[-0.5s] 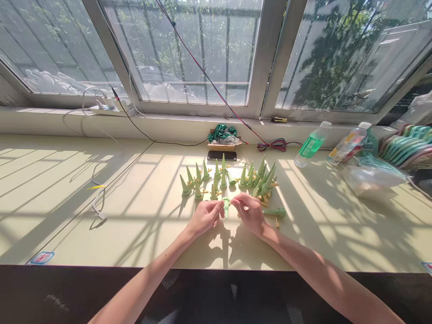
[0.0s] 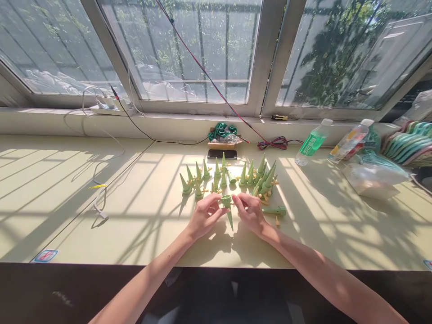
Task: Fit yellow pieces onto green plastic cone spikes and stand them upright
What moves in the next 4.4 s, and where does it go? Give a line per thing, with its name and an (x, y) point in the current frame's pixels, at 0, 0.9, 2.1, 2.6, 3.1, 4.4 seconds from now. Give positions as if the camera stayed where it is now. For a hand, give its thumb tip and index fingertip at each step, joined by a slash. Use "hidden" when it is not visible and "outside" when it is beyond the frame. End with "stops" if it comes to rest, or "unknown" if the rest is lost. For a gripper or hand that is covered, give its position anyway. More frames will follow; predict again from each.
green plastic cone spike: (227, 208) (227, 207) (230, 206) (229, 202) (228, 202) (223, 198)
left hand: (229, 209)/(226, 203) (224, 200)/(227, 215) (230, 203)/(227, 214) (229, 208)/(230, 201) (223, 197)/(227, 214) (226, 203)/(228, 199)
right hand: (234, 196)/(238, 210) (235, 199)/(236, 208) (235, 196)/(235, 206) (235, 195)/(241, 210) (237, 196)/(236, 206) (228, 204)/(229, 206)

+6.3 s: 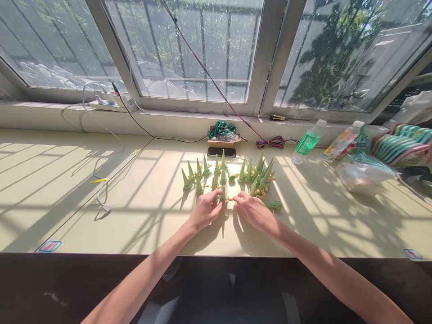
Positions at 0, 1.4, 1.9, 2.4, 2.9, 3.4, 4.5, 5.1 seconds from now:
left hand: (226, 201)/(225, 197) (226, 198)/(224, 197) (227, 198)/(225, 197) (226, 199)/(225, 198) (225, 200)/(225, 201) (225, 201)/(224, 203) (224, 201)/(221, 205) (225, 201)/(226, 200)
right hand: (242, 205)/(234, 206) (238, 194)/(234, 194) (236, 196)/(232, 196) (233, 199)/(231, 199) (233, 196)/(234, 205) (232, 197)/(234, 208) (230, 200)/(229, 204) (231, 199)/(235, 209)

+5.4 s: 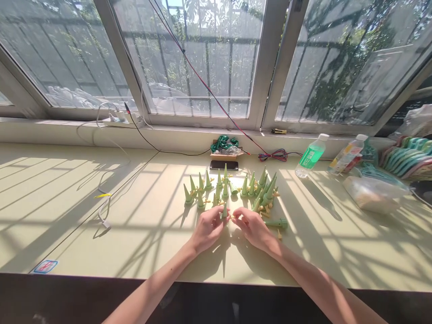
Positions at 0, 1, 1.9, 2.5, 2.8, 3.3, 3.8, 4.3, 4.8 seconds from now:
green plastic cone spike: (225, 212) (228, 216) (225, 209) (230, 203) stops
green plastic cone spike: (277, 224) (277, 224) (277, 224) (266, 222) (264, 222) (250, 218) (242, 220) stops
left hand: (228, 217)/(230, 216) (230, 220)/(232, 220) (230, 213)/(224, 221) (236, 208)/(233, 208) (240, 219)/(238, 217) (244, 223)/(248, 223) (245, 224)/(245, 218) (243, 223)/(241, 223) (245, 224)/(239, 228)
right hand: (234, 218)/(234, 222) (237, 218)/(243, 228) (247, 220)/(249, 226) (272, 219)/(264, 221) (273, 220)/(263, 222) (260, 220)/(250, 219) (249, 215)/(248, 215) (268, 205)/(265, 205) (268, 213)/(267, 215)

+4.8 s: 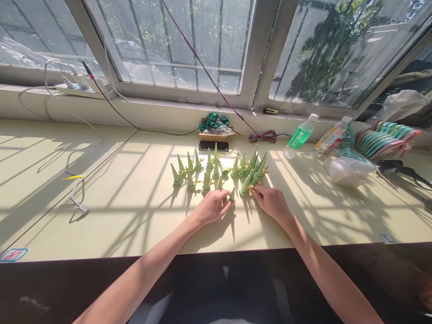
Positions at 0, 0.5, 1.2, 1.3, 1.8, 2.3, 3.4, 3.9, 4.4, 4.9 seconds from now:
small yellow valve piece: hidden (250, 190) (242, 196) (241, 196) (239, 198) stops
left hand: (233, 202)/(228, 206) (233, 198)/(225, 204) (235, 193)/(231, 199) (235, 193)/(230, 200) (238, 196)/(227, 204) (237, 196)/(228, 205) (233, 196)/(228, 202) (233, 199)/(227, 204) (233, 195)/(224, 202) (234, 199)/(231, 202)
right hand: (255, 191)/(254, 194) (252, 193)/(253, 198) (246, 198)/(244, 199) (246, 198)/(242, 199) (246, 198)/(241, 199) (244, 198)/(240, 199) (242, 195)/(237, 196) (240, 196)/(237, 198) (239, 200)/(237, 196) (240, 196)/(240, 204)

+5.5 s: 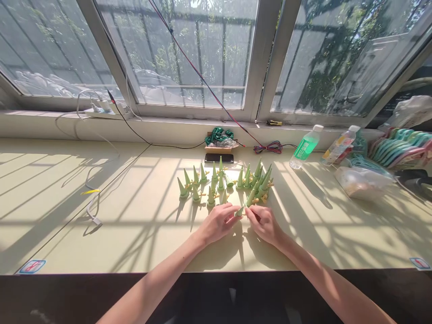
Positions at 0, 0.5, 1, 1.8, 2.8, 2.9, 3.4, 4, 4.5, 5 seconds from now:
left hand: (240, 216)/(241, 217) (236, 210)/(231, 216) (238, 213)/(234, 217) (239, 207)/(232, 215) (241, 215)/(237, 220) (240, 215)/(236, 220) (240, 212)/(233, 220) (241, 215)/(241, 218) (240, 207)/(234, 216) (243, 212)/(235, 220)
right hand: (247, 209)/(253, 223) (246, 211)/(241, 205) (247, 212)/(241, 210) (246, 212)/(243, 208) (247, 208)/(250, 220) (248, 210)/(246, 212) (247, 214)/(241, 211) (247, 212)/(250, 223) (246, 213)/(243, 209) (250, 212)/(247, 216)

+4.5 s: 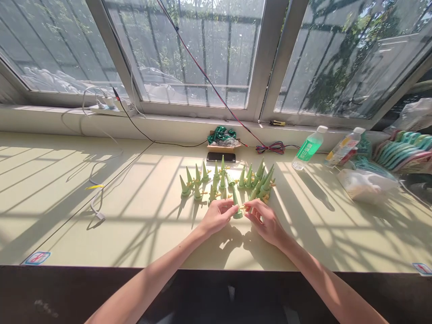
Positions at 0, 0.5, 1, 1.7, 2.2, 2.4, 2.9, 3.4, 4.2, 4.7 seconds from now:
green plastic cone spike: (236, 204) (240, 207) (242, 207) (239, 207) (241, 207) (238, 205) (241, 208) (245, 214) (239, 208) (244, 211)
small yellow valve piece: (243, 207) (246, 212) (246, 211) (245, 212) (246, 212) (245, 209) (246, 213) stops
left hand: (241, 206)/(235, 215) (244, 211)/(236, 219) (243, 214)/(240, 220) (243, 211)/(238, 218) (243, 212)/(240, 217) (242, 207)/(235, 216) (244, 212)/(235, 219) (243, 220)/(247, 220) (245, 211)/(234, 219) (243, 214)/(247, 215)
right hand: (248, 213)/(244, 208) (251, 211)/(248, 215) (249, 209)/(248, 215) (250, 213)/(245, 214) (248, 209)/(251, 221) (248, 212)/(246, 212) (250, 213)/(250, 219) (247, 211)/(257, 226) (249, 214)/(245, 218) (247, 208)/(252, 223)

